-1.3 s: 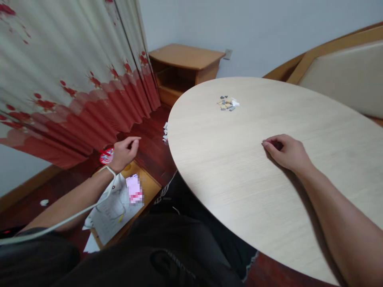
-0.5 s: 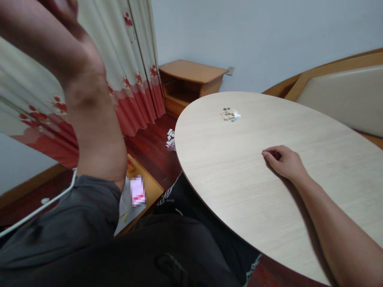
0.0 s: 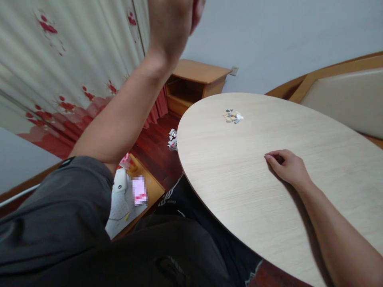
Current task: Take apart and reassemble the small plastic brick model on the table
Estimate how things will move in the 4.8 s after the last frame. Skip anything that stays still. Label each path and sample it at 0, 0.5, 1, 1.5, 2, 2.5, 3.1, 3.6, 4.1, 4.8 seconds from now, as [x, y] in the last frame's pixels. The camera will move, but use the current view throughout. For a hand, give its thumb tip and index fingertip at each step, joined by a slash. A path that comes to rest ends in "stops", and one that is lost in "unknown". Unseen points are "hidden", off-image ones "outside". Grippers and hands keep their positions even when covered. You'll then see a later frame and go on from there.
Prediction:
pile of small plastic bricks: [233, 117] [233, 117] [233, 117] [237, 114] [242, 111] [233, 108] [233, 108] [233, 108] [232, 110] [259, 122]
right hand: [266, 157]/[267, 159] [272, 154]/[268, 157] [274, 152]/[269, 156] [278, 152]/[273, 155] [277, 153]/[272, 154] [274, 152]/[272, 154] [270, 149]/[272, 156] [278, 145]/[277, 158] [279, 144]/[276, 156] [279, 143]/[272, 154]

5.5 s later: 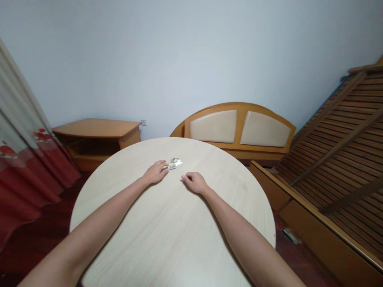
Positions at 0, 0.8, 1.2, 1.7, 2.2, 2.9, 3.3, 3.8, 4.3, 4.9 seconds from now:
left hand: [168, 170]/[169, 166] [167, 177]/[169, 178] [169, 177]/[168, 179] [174, 180]/[172, 179] [173, 180]/[172, 179] [170, 177]/[171, 176] stops
right hand: [182, 177]/[184, 184] [180, 180]/[180, 181] [177, 182]/[175, 178] [172, 180]/[172, 179] [172, 179]/[170, 179] [174, 176]/[171, 174] stops

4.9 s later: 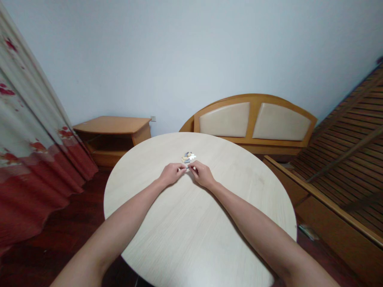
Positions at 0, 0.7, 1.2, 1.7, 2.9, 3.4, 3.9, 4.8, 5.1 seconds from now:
left hand: [186, 170]/[187, 171] [186, 169]/[187, 169] [185, 167]/[187, 169] [186, 169]/[187, 168] [186, 169]/[187, 168] [186, 169]/[187, 168] [178, 171]/[176, 172] [175, 166]/[175, 170] [177, 165]/[177, 169]

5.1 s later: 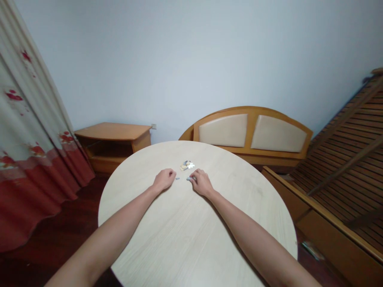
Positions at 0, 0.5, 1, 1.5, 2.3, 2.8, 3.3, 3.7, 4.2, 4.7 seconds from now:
left hand: [175, 173]/[175, 177] [186, 179]/[186, 178] stops

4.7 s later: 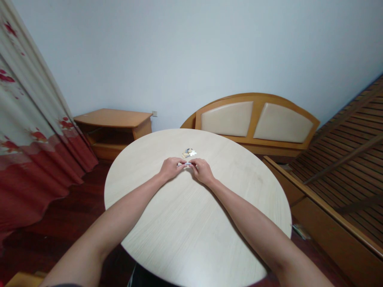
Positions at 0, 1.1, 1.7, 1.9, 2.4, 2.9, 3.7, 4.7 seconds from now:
small grey brick assembly: [187, 164] [186, 164] [179, 164] [179, 165] [180, 165] [180, 165] [179, 165] [183, 165]
small white brick: hidden hidden hidden hidden hidden [192, 156] [192, 162] [188, 165]
left hand: [187, 165]/[187, 164] [187, 165]/[186, 164] [178, 166]/[179, 165] [177, 166]/[179, 165] [176, 167]/[180, 165] [181, 166]/[182, 165] [180, 166]/[181, 163] [188, 167]/[188, 166]
right hand: [189, 165]/[188, 165] [189, 165]/[187, 163] [189, 167]/[188, 166] [189, 167]/[188, 167] [189, 167]/[188, 168] [194, 163]/[192, 155] [195, 164]/[192, 162] [188, 166]/[187, 166]

